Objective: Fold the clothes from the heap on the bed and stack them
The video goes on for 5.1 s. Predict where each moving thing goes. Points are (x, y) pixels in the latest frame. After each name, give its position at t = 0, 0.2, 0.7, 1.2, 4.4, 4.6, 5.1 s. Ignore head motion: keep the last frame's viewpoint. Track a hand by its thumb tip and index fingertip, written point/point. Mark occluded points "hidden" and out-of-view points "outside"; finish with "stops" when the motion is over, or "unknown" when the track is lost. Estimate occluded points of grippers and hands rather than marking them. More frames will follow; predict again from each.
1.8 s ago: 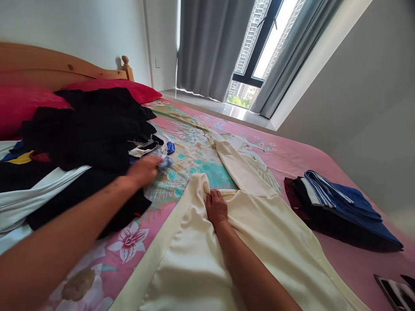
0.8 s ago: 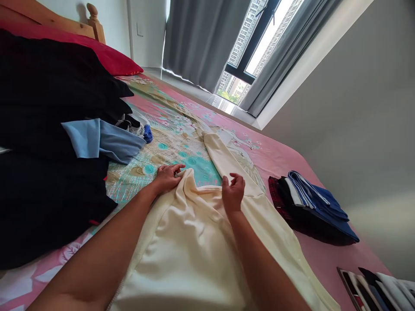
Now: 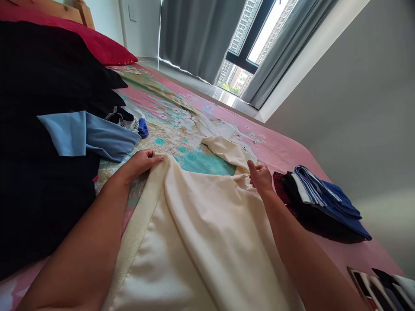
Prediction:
cream long-sleeved top: (207, 238) (205, 238) (203, 236) (212, 237) (234, 261) (248, 279) (246, 287)
left hand: (168, 159)/(163, 160) (166, 161)/(163, 162) (175, 165)/(175, 165) (178, 160)/(171, 164) unknown
right hand: (247, 163)/(253, 169) (248, 167)/(252, 172) (258, 164)/(258, 166) (242, 236)/(237, 219) outside outside outside

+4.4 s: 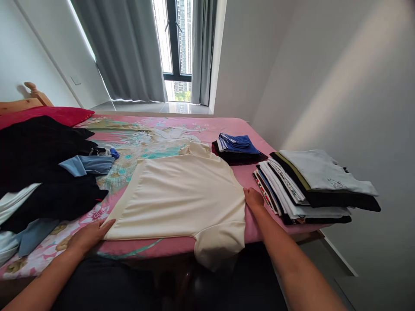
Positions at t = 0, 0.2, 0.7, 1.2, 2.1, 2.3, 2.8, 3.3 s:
cream long-sleeved top: (185, 197) (183, 196) (180, 197) (180, 193) (175, 196) (178, 193) (177, 199) (180, 202)
right hand: (244, 189)/(246, 193) (243, 188)/(247, 190) (230, 206)/(233, 197) (220, 205)/(224, 193) (232, 253)/(233, 240) (231, 252)/(228, 250) (234, 290)/(223, 285) outside/(227, 293)

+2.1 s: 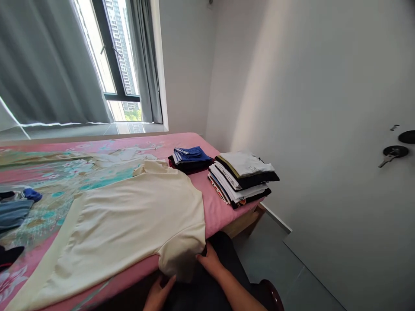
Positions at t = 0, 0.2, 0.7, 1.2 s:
left hand: (174, 271)/(172, 271) (172, 266)/(170, 267) (164, 275)/(179, 275) (172, 272)/(183, 266)
right hand: (196, 254)/(197, 243) (193, 253)/(193, 253) (195, 282)/(188, 285) (196, 306)/(192, 291)

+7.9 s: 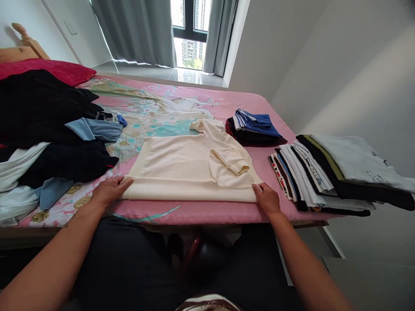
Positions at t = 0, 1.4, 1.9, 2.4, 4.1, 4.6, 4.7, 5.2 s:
left hand: (133, 180)/(126, 178) (160, 187)/(151, 174) (162, 187)/(151, 174) unknown
right hand: (253, 185)/(255, 190) (211, 207)/(208, 192) (261, 204)/(262, 192) (214, 210)/(207, 195) (212, 209)/(212, 192) unknown

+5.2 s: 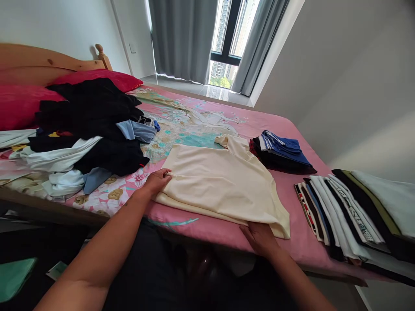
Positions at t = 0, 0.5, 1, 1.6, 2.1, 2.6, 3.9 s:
left hand: (171, 176)/(172, 172) (180, 176)/(186, 174) (187, 195)/(186, 181) (234, 193)/(235, 181) (230, 193)/(230, 179) (161, 201)/(176, 191) (188, 194)/(186, 181)
right hand: (242, 225)/(243, 212) (250, 220)/(245, 213) (245, 211)/(249, 197) (243, 211)/(246, 197) (247, 217)/(251, 201) (281, 232)/(267, 216) (229, 207)/(227, 195)

